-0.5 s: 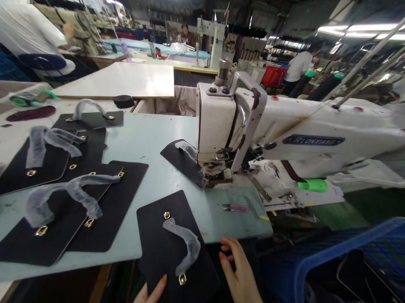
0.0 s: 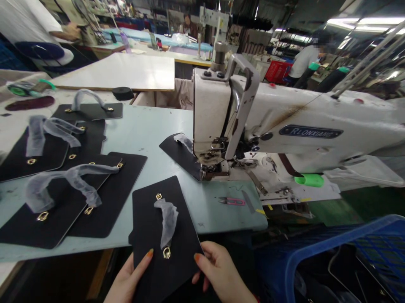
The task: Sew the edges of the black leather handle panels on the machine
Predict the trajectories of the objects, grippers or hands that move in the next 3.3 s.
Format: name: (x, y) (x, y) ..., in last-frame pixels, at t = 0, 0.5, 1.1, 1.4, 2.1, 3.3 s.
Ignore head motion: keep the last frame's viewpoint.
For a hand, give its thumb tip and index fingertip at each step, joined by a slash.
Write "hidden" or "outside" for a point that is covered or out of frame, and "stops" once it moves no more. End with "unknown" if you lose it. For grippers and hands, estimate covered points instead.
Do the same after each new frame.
black leather panel with wrapped handle: (165, 237) (166, 229) (180, 166) (183, 162) (184, 167) (181, 165)
left hand: (160, 251)/(154, 239) (161, 244)/(172, 251) (184, 174)/(184, 178) (191, 163)/(192, 166) (193, 168)/(195, 171) (190, 166)/(190, 170)
right hand: (190, 252)/(187, 257) (177, 252)/(170, 264) (197, 185)/(194, 201) (203, 173)/(197, 187) (201, 174)/(198, 187) (197, 171)/(186, 185)

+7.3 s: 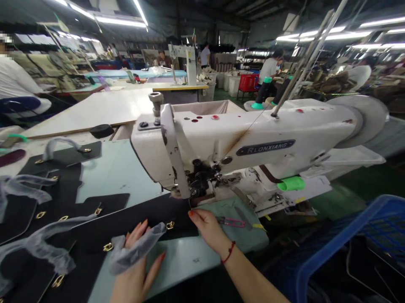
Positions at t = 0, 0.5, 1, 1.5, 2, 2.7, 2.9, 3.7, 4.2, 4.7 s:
black leather panel with wrapped handle: (136, 229) (127, 238) (133, 242) (135, 229) (131, 224) (130, 224) (130, 225) (126, 228) (136, 222) (140, 214)
left hand: (161, 254)/(158, 231) (159, 235)/(162, 224) (159, 237)/(162, 226) (161, 222)/(161, 213) (158, 219)/(161, 202) (148, 216)/(161, 209) (153, 217)/(162, 205) (159, 212)/(161, 203) (162, 196)/(159, 198) (160, 193)/(151, 202)
right hand: (188, 210)/(193, 225) (186, 216)/(189, 231) (186, 214)/(194, 230) (183, 204)/(192, 217) (189, 222)/(189, 239) (186, 222)/(186, 236) (186, 223)/(186, 237) (185, 222)/(190, 240) (184, 210)/(189, 228) (182, 201)/(185, 218)

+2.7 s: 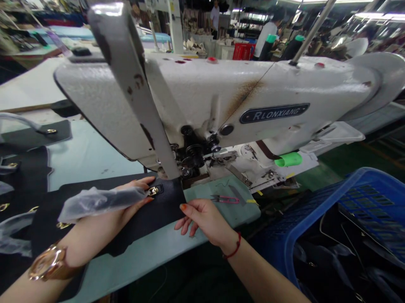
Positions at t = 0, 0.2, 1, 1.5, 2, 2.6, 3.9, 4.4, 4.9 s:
black leather panel with wrapped handle: (114, 210) (113, 211) (111, 214) (121, 207) (126, 199) (133, 200) (132, 194) (132, 193) (132, 198)
left hand: (135, 200)/(151, 191) (141, 201)/(151, 187) (148, 195)/(151, 186) (149, 178)/(148, 181) (147, 175)/(139, 185) (174, 188)/(172, 205) (175, 180)/(173, 194) (173, 176)/(172, 188) (174, 175)/(176, 186)
right hand: (180, 204)/(181, 217) (180, 204)/(181, 217) (179, 204)/(185, 220) (177, 191)/(184, 209) (175, 182)/(179, 200) (177, 182)/(179, 197) (185, 210)/(185, 225) (185, 212)/(184, 227) (186, 213)/(186, 228)

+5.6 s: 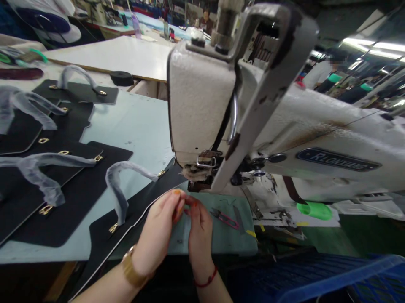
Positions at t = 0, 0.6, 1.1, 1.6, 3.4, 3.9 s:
black leather panel with wrapped handle: (133, 217) (133, 209) (174, 239) (165, 233) (169, 227) (169, 216)
right hand: (195, 202)/(184, 200) (179, 181)/(170, 191) (183, 188)/(184, 203) (184, 220)/(182, 230) (186, 208)/(185, 225) (187, 192)/(184, 205)

